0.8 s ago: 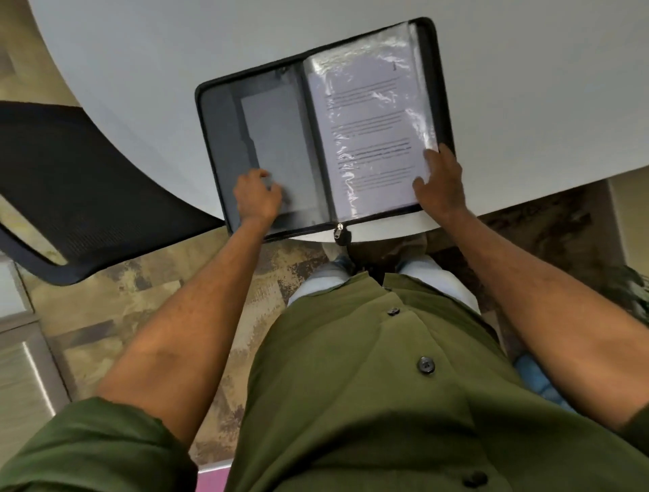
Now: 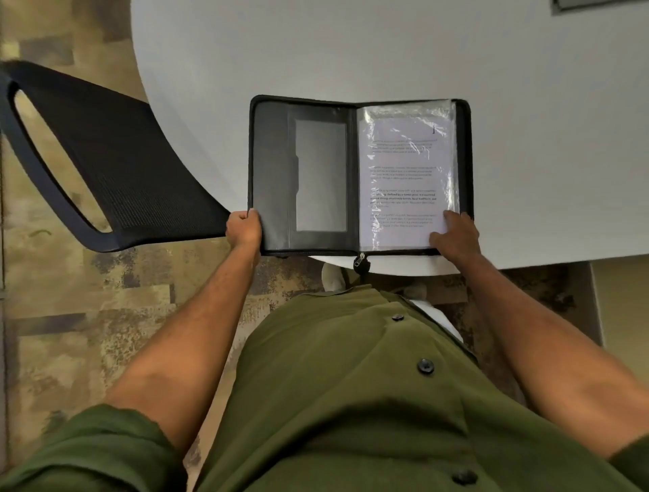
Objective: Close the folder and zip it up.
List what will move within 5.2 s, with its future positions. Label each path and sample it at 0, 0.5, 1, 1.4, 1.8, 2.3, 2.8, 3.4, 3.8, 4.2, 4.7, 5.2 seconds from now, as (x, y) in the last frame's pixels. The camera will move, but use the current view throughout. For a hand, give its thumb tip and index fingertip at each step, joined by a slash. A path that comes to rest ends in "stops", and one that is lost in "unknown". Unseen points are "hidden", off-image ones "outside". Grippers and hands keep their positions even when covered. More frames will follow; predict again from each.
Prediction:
navy blue zip folder: (360, 177) (397, 177) (442, 172) (426, 176) (420, 174) (417, 109) (405, 79) (406, 69) (409, 75) (411, 84) stops
left hand: (251, 210)/(252, 221) (318, 162)/(325, 173) (443, 196)/(443, 197) (390, 218)/(375, 213) (378, 195)/(366, 212) (376, 142)/(365, 157) (366, 122)/(354, 124) (348, 165)/(352, 162) (347, 177)/(353, 175) (347, 173)/(353, 173) (352, 169)/(351, 172) (347, 168)/(349, 165)
right hand: (432, 236)/(440, 224) (427, 199)/(430, 191) (493, 171)/(485, 166) (476, 212)/(481, 199) (468, 207)/(467, 206) (463, 144)/(462, 144) (459, 126)/(451, 116) (412, 152)/(406, 148) (358, 176)/(361, 172) (358, 177)/(360, 169) (363, 170)/(362, 170) (397, 171)/(395, 172)

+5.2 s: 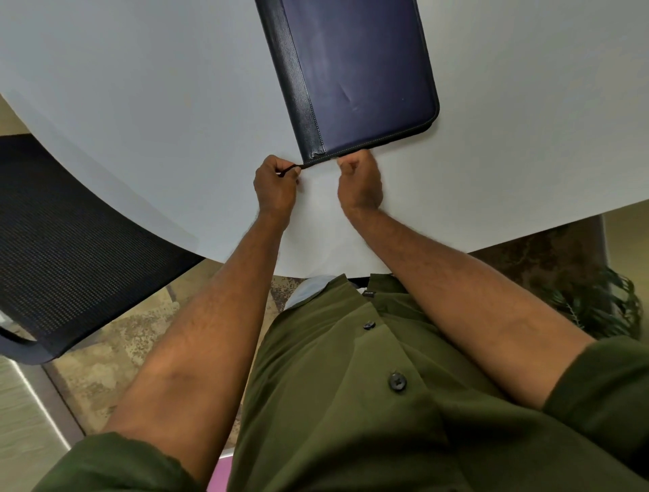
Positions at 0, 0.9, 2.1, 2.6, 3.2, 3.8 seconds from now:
navy blue zip folder: (350, 43) (334, 38) (333, 32) (332, 39) stops
left hand: (291, 173)/(290, 173) (298, 132)/(273, 122) (298, 73)/(269, 67) (301, 57)/(267, 48) outside (295, 2)/outside
right hand: (351, 162)/(349, 165) (429, 128)/(427, 127) outside outside outside outside

